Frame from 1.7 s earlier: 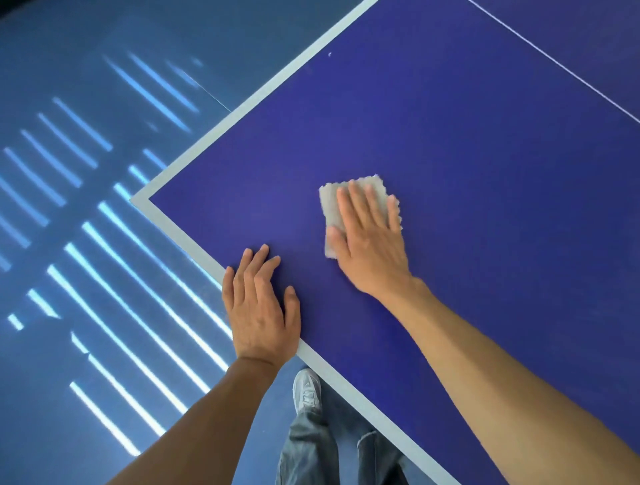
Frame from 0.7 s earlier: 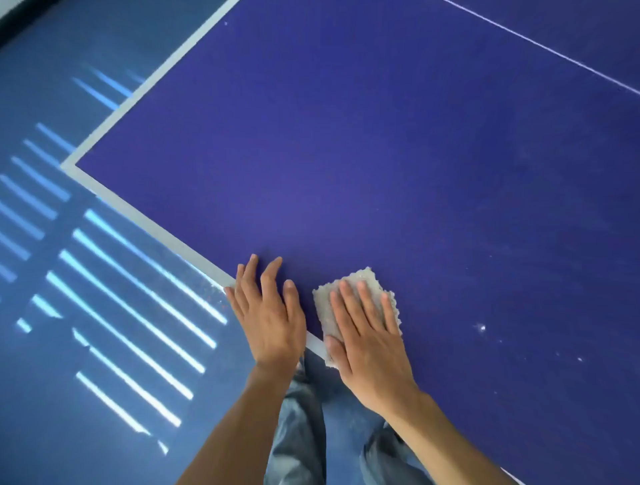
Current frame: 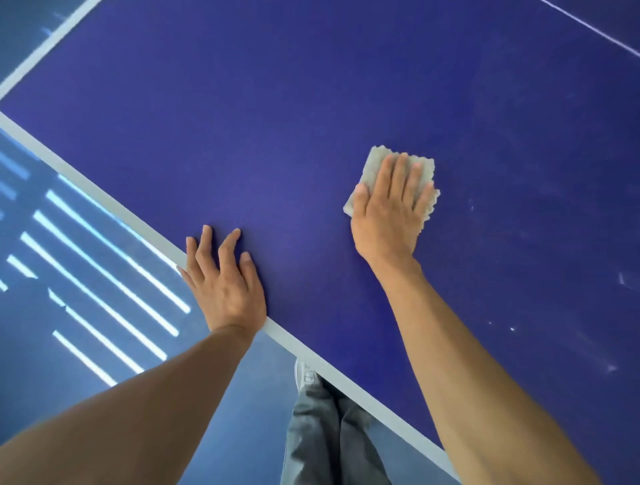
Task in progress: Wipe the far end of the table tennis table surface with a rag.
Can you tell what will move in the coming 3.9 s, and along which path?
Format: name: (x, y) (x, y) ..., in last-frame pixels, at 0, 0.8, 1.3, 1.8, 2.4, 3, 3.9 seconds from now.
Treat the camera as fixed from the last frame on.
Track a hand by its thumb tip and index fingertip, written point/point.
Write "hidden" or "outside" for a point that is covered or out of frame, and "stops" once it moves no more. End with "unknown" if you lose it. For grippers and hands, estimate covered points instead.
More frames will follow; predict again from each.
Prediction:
gray cleaning rag: (393, 190) (305, 204) (415, 186) (508, 264) (520, 225) (493, 143) (559, 85)
left hand: (239, 255)/(234, 235) (243, 256)/(234, 234) (244, 256)/(234, 235) (289, 251)/(286, 225) (362, 213)/(355, 186) (362, 213)/(352, 188) (364, 212)/(357, 184)
right hand: (369, 187)/(397, 160) (278, 213)/(297, 177) (389, 179)/(427, 162) (478, 257)/(514, 243) (489, 226)/(518, 201) (466, 153)/(482, 122) (530, 86)/(552, 62)

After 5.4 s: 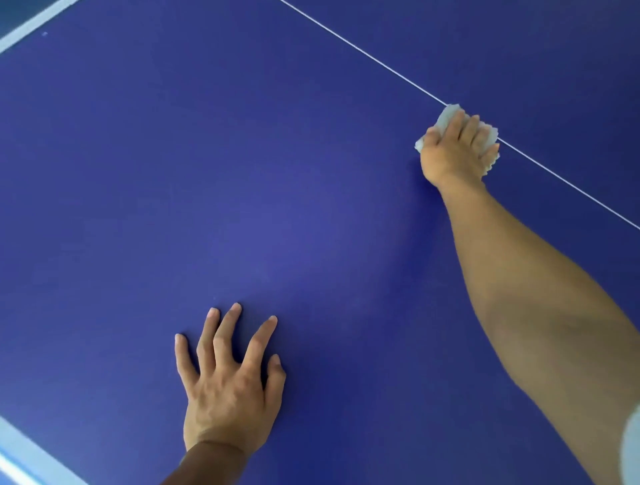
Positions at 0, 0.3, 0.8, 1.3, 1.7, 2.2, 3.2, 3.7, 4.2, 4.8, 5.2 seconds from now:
gray cleaning rag: (458, 142) (274, 197) (422, 284) (346, 294) (214, 435) (234, 389) outside outside (504, 462) (473, 368) (429, 414)
left hand: (269, 360)/(262, 319) (267, 358)/(261, 319) (266, 355)/(263, 318) (93, 422)/(90, 383) (77, 414)/(81, 379) (69, 421)/(81, 381) (245, 465)/(247, 417) (321, 435)/(324, 395) (323, 367)/(325, 336) (318, 365)/(323, 333) (318, 365)/(322, 334)
right hand: (440, 130)/(466, 116) (262, 215)/(253, 184) (410, 288)/(413, 250) (334, 301)/(348, 261) (208, 462)/(187, 409) (216, 408)/(212, 362) outside outside/(404, 475) (479, 454)/(508, 419) (448, 371)/(466, 332) (402, 423)/(416, 377)

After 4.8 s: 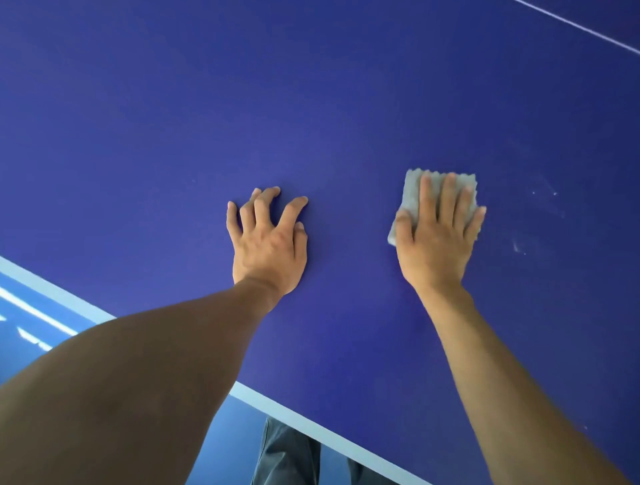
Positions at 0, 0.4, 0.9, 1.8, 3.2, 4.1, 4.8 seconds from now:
gray cleaning rag: (435, 209) (395, 251) (440, 188) (513, 247) (530, 81) (490, 124) (336, 382)
left hand: (292, 224)/(295, 200) (293, 225)/(295, 202) (292, 225)/(293, 200) (354, 184)/(349, 158) (356, 180)/(350, 161) (359, 180)/(346, 143) (228, 322)/(233, 292)
right hand: (410, 214)/(430, 180) (371, 261)/(383, 226) (405, 194)/(436, 158) (477, 249)/(505, 219) (504, 86)/(513, 56) (469, 111)/(494, 90) (307, 392)/(318, 350)

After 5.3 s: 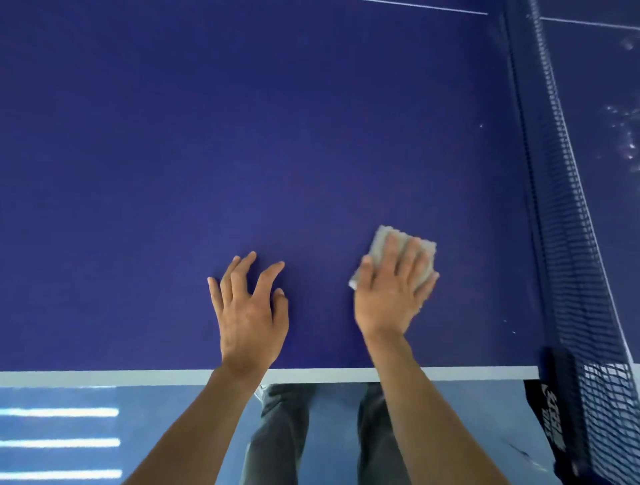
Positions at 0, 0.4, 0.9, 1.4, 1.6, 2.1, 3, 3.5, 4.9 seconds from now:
gray cleaning rag: (395, 267) (508, 338) (415, 288) (391, 216) (379, 278) (469, 189) (373, 189) (515, 170) (497, 96)
left hand: (271, 291)/(273, 266) (321, 272)/(311, 251) (320, 272)/(309, 250) (312, 269)/(300, 246) (311, 270)/(299, 246) (310, 270)/(299, 251) (317, 269)/(300, 251) (330, 214)/(319, 196) (346, 175)/(329, 160)
right hand: (372, 258)/(399, 236) (488, 331)/(509, 313) (397, 294)/(405, 261) (374, 216)/(382, 188) (359, 294)/(357, 257) (451, 181)/(471, 163) (355, 199)/(356, 169) (497, 159)/(518, 149) (486, 95)/(502, 81)

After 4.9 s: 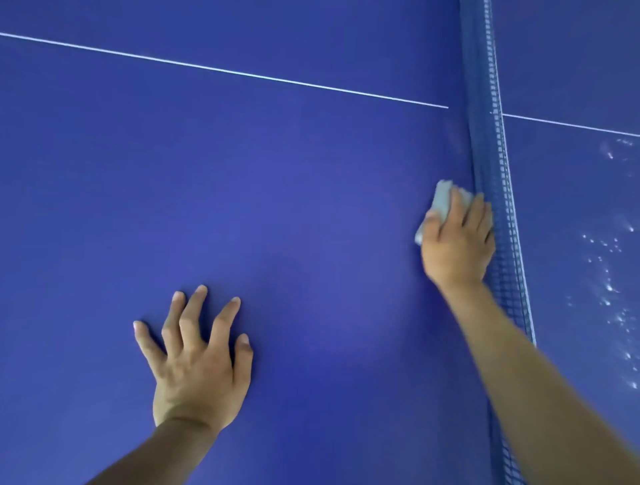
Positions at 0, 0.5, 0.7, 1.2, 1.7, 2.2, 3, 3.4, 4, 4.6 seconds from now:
gray cleaning rag: (450, 218) (289, 174) (296, 259) (253, 194) (314, 349) outside (266, 432) (61, 369) outside outside
left hand: (237, 339)/(224, 306) (235, 339)/(223, 305) (237, 337)/(226, 305) (235, 336)/(228, 303) (142, 434)/(148, 397) outside outside outside outside outside
right hand: (435, 218)/(457, 198) (264, 184)/(269, 147) (286, 273)/(280, 235) (245, 203)/(234, 169) (286, 356)/(298, 311) outside (247, 440)/(259, 387) (14, 397)/(22, 341) outside outside

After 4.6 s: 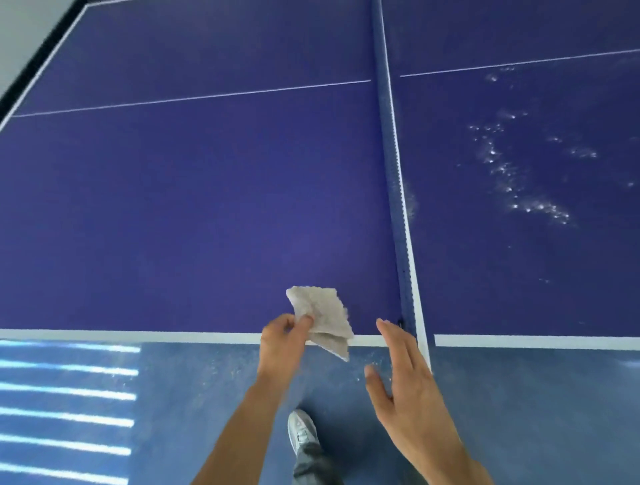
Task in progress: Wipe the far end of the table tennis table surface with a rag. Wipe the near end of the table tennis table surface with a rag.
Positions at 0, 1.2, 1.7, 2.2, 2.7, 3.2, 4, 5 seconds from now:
gray cleaning rag: (320, 319) (510, 296) (434, 203) (453, 252) (427, 188) (410, 98) (395, 108) (438, 201)
left hand: (309, 316)/(305, 334) (405, 269)/(404, 249) (389, 251)/(387, 248) (388, 212)/(385, 203) (378, 182)/(379, 162) (380, 172)/(378, 167) (378, 174)/(376, 168) (380, 175)/(382, 166)
right hand: (366, 365)/(378, 318) (488, 298)/(486, 273) (420, 204)/(419, 185) (446, 266)/(424, 244) (417, 195)/(411, 179) (400, 101)/(405, 86) (386, 112)/(384, 100) (426, 217)/(424, 192)

